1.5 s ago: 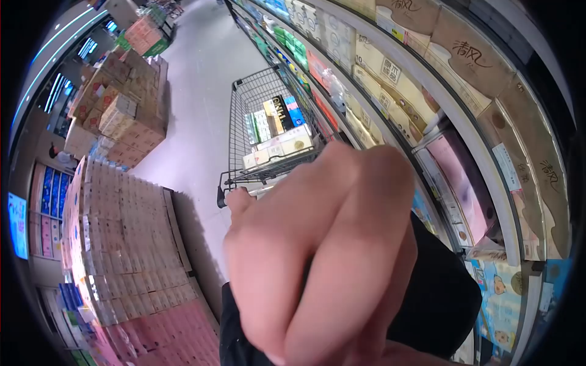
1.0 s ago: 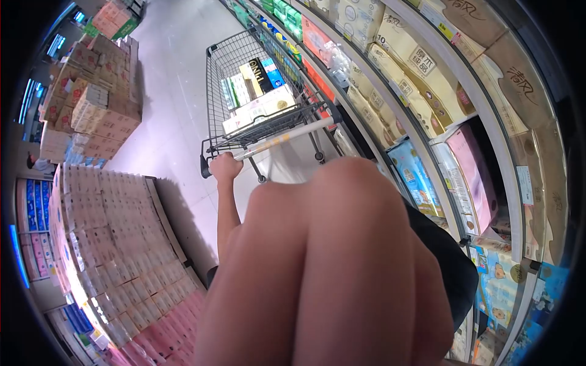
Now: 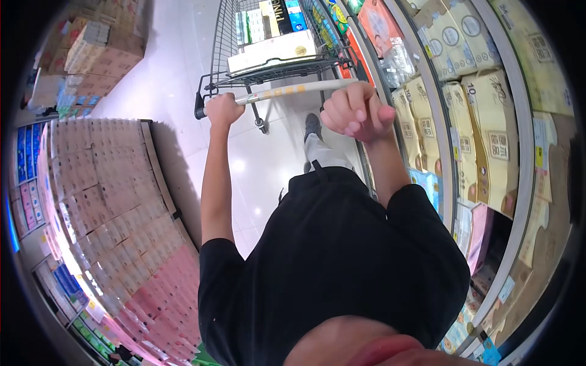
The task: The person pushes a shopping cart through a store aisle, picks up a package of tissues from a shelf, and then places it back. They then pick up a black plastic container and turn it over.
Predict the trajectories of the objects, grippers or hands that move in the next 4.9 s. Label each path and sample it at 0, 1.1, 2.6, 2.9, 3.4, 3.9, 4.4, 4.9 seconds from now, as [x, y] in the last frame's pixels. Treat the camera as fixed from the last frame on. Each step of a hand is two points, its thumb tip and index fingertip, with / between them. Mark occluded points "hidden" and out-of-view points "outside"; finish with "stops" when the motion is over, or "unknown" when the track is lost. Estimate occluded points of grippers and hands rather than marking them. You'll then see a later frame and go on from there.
wire shopping cart: [273, 44] outside outside outside outside outside outside outside
left hand: [238, 103]/[231, 103] [222, 28]/[218, 29] outside outside outside outside outside outside
right hand: [399, 114]/[370, 123] [356, 104]/[353, 105] [290, 7]/[291, 9] outside outside outside outside outside

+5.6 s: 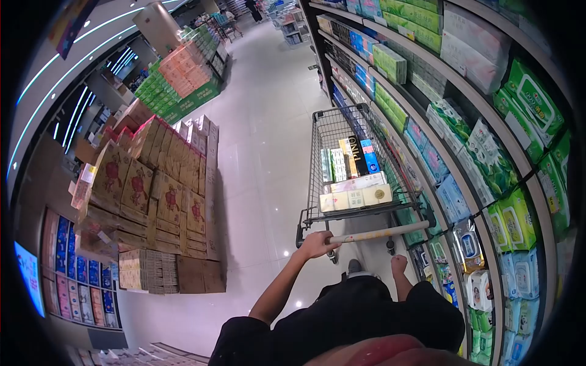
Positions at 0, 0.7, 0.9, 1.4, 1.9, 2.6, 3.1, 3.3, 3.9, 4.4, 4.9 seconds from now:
wire shopping cart: [353, 178] [337, 165] [324, 164] [339, 173] [338, 174] [354, 170] [342, 157] [339, 152] [347, 160] [350, 174] [353, 169]
left hand: [339, 245]/[328, 242] [307, 236]/[311, 222] [300, 239]/[308, 223] [255, 221]/[255, 214] [248, 279]/[247, 280] [260, 127]/[262, 130] [253, 166]/[254, 169] [261, 145]/[262, 147] [319, 101]/[320, 103] [344, 114]/[350, 115] [342, 120]/[349, 126]
right hand: [394, 259]/[393, 259] [409, 232]/[403, 230] [361, 192]/[362, 189] [315, 200]/[318, 203] [317, 223]/[325, 225] [317, 134]/[324, 139] [324, 138]/[320, 142] stops

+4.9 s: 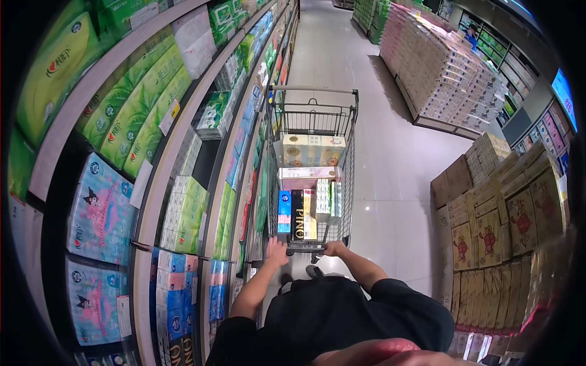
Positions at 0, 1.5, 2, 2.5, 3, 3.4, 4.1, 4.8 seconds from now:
wire shopping cart: [311, 174] [326, 146] [326, 135] [321, 120] [322, 106] [326, 98] [326, 88] [321, 78]
left hand: [287, 257]/[283, 245] [298, 223]/[296, 201] [299, 213]/[298, 188] [301, 189]/[297, 167] [300, 152]/[300, 140] [304, 138]/[300, 124] [311, 112]/[302, 108] [307, 94]/[302, 93]
right hand: [321, 254]/[324, 250] [337, 226]/[342, 205] [338, 214]/[342, 196] [338, 195]/[339, 176] [335, 157]/[339, 145] [337, 134]/[338, 126] [337, 107]/[337, 107] [343, 105]/[341, 103]

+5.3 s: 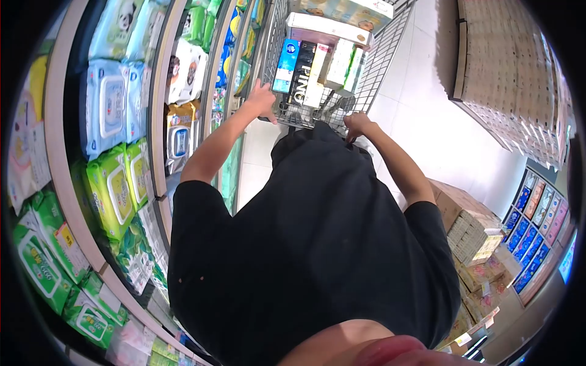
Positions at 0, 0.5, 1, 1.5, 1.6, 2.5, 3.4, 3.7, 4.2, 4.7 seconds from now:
wire shopping cart: [328, 53] [340, 29] [347, 7] outside outside outside outside outside outside hidden
left hand: [273, 124]/[267, 104] [357, 90]/[355, 77] [362, 65]/[361, 48] [385, 35]/[382, 21] [384, 29]/[383, 15] outside outside outside outside outside
right hand: [348, 143]/[350, 126] [388, 76]/[385, 78] [403, 129]/[399, 128] [395, 61]/[391, 63] [398, 44]/[394, 48] [382, 5]/[384, 10] outside [417, 36]/[414, 40] outside outside

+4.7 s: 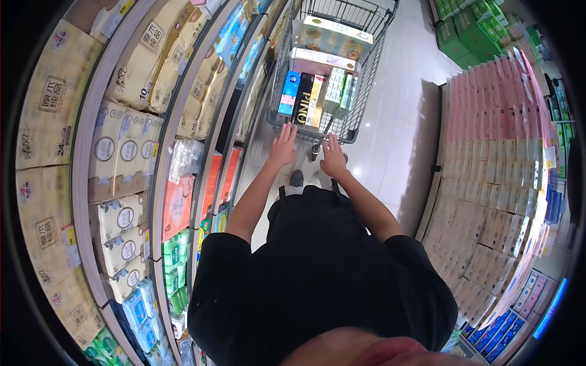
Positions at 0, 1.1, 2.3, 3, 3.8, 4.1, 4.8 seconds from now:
wire shopping cart: [325, 70] [351, 22] outside outside outside outside outside
left hand: [293, 150]/[296, 125] [319, 86]/[318, 63] [339, 26]/[331, 24] [340, 8]/[333, 7] outside outside outside
right hand: [323, 158]/[326, 136] [353, 87]/[355, 74] [367, 43]/[369, 44] [365, 21]/[368, 24] [372, 0]/[375, 7] outside outside

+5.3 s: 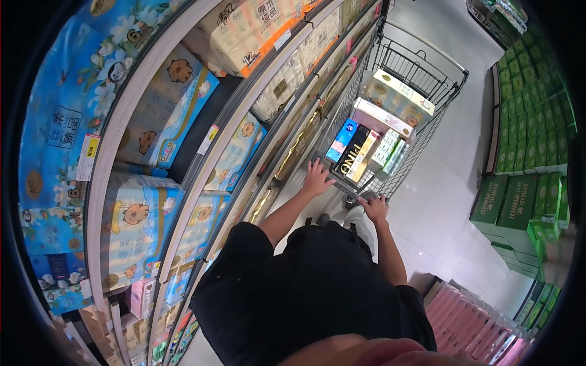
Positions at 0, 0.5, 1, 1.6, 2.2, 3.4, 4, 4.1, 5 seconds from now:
wire shopping cart: [385, 121] [402, 95] [408, 85] [410, 64] [410, 56] [418, 58] [413, 61] [429, 45] [438, 24]
left hand: [334, 182]/[327, 174] [347, 154]/[340, 148] [364, 137]/[356, 133] [372, 109]/[366, 106] [376, 92]/[369, 89] [426, 99]/[420, 100] [425, 104]/[419, 104] [426, 104]/[417, 104] [440, 19]/[442, 24]
right hand: [359, 200]/[368, 201] [375, 172]/[381, 175] [393, 153]/[397, 155] [399, 125]/[402, 129] [401, 108]/[405, 115] [466, 122]/[462, 124] [466, 39]/[465, 40] [462, 31]/[462, 31] [463, 36]/[458, 32]

